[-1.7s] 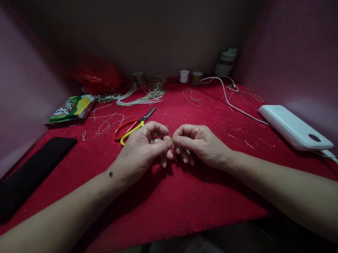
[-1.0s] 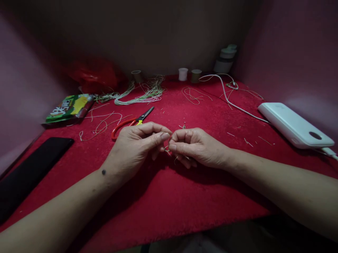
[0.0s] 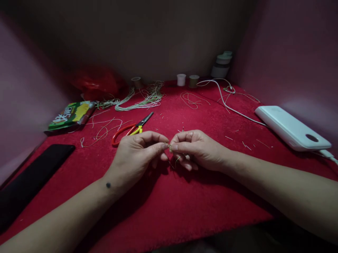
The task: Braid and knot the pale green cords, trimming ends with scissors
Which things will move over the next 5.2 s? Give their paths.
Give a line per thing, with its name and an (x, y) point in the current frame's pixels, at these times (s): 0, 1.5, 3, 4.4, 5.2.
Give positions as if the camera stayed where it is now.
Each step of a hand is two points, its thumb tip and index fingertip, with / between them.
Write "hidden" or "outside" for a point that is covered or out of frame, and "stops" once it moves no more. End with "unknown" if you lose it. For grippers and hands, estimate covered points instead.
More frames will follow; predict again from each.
left hand: (169, 145)/(168, 144) (170, 150)/(170, 145) (170, 152)/(175, 154) (172, 148)/(172, 154) (171, 143)/(169, 141)
right hand: (171, 149)/(175, 154) (172, 146)/(176, 151) (174, 139)/(177, 144) (173, 136)/(176, 142) (171, 141)/(173, 147)

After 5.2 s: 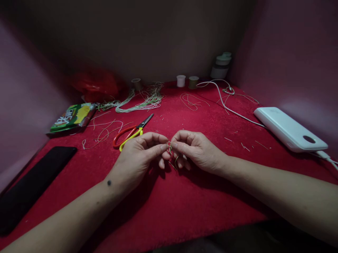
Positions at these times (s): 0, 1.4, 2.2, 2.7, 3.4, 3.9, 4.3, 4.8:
small pale green braided cord: (170, 146) (170, 148) (171, 149) (169, 151) (173, 153) (171, 151) stops
left hand: (171, 146)/(169, 144) (171, 150)/(170, 145) (169, 146)/(170, 148) (168, 148)/(169, 148) (172, 151)/(171, 154) (173, 148)/(167, 155) (172, 147)/(166, 153) (171, 148)/(164, 153)
right hand: (171, 143)/(174, 149) (171, 147)/(173, 152) (171, 152)/(172, 156) (170, 152)/(172, 159) (173, 157)/(173, 161) (171, 151)/(173, 157) stops

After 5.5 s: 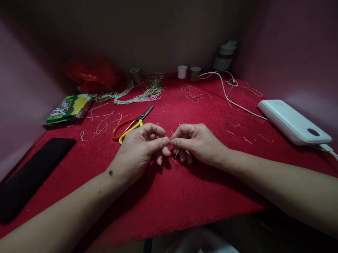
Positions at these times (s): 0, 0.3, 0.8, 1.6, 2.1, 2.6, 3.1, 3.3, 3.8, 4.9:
left hand: (172, 138)/(165, 136) (172, 139)/(165, 135) (172, 137)/(163, 132) (172, 142)/(165, 132) (173, 143)/(166, 133) (175, 145)/(168, 135) (169, 136)/(169, 138) (169, 138)/(169, 137) (164, 141)/(170, 142) (165, 144)/(170, 140)
right hand: (169, 141)/(174, 145) (170, 141)/(174, 144) (171, 134)/(172, 138) (172, 143)/(173, 150) (172, 145)/(171, 149) (174, 146)/(172, 148) (175, 147)/(174, 150) (174, 143)/(175, 147) stops

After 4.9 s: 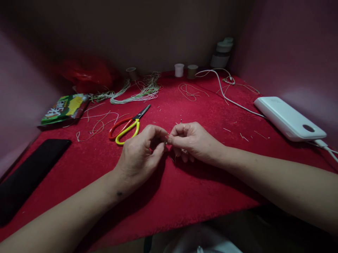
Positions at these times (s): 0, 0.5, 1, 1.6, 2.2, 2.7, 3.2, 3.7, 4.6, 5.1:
small pale green braided cord: (167, 142) (169, 140) (169, 139) (171, 138) (171, 137) (171, 137) (170, 137) (171, 136) (167, 136) (167, 137)
left hand: (161, 143)/(166, 138) (166, 145)/(169, 137) (166, 141)/(170, 143) (166, 142)/(171, 145) (167, 143)/(171, 146) (167, 143)/(170, 146) (168, 146)/(173, 151) (169, 146)/(175, 153) (166, 134)/(163, 137) (168, 137)/(166, 136)
right hand: (169, 142)/(172, 146) (170, 142)/(173, 145) (169, 140)/(173, 144) (171, 135)/(173, 140) (172, 133)/(173, 138) (170, 133)/(172, 138) (170, 133)/(171, 139) (170, 131)/(172, 138) (169, 134)/(171, 141) (169, 135)/(171, 141)

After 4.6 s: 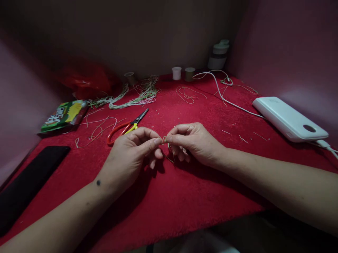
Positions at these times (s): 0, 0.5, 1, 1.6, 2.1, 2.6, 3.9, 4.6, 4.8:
left hand: (164, 139)/(161, 142) (166, 142)/(163, 140) (164, 145)/(161, 134) (166, 145)/(160, 136) (165, 143)/(168, 146) (164, 142)/(164, 146) (168, 144)/(162, 153) (168, 144)/(164, 144) (168, 144)/(164, 146)
right hand: (167, 139)/(169, 146) (167, 140)/(169, 146) (167, 145)/(169, 150) (166, 145)/(169, 149) (169, 147)/(169, 151) (167, 150)/(171, 155) (169, 147)/(168, 153) (169, 147)/(168, 150) (168, 146)/(169, 149)

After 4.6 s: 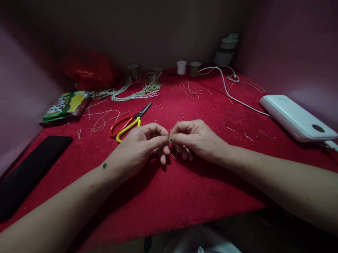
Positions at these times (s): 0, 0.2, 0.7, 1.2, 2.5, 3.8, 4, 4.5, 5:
right hand: (173, 141)/(172, 144) (172, 140)/(172, 142) (170, 135)/(171, 137) (171, 143)/(174, 143) (172, 144)/(175, 142) (172, 144)/(175, 142) (172, 145)/(175, 142) (172, 143)/(175, 141) (170, 139)/(173, 137)

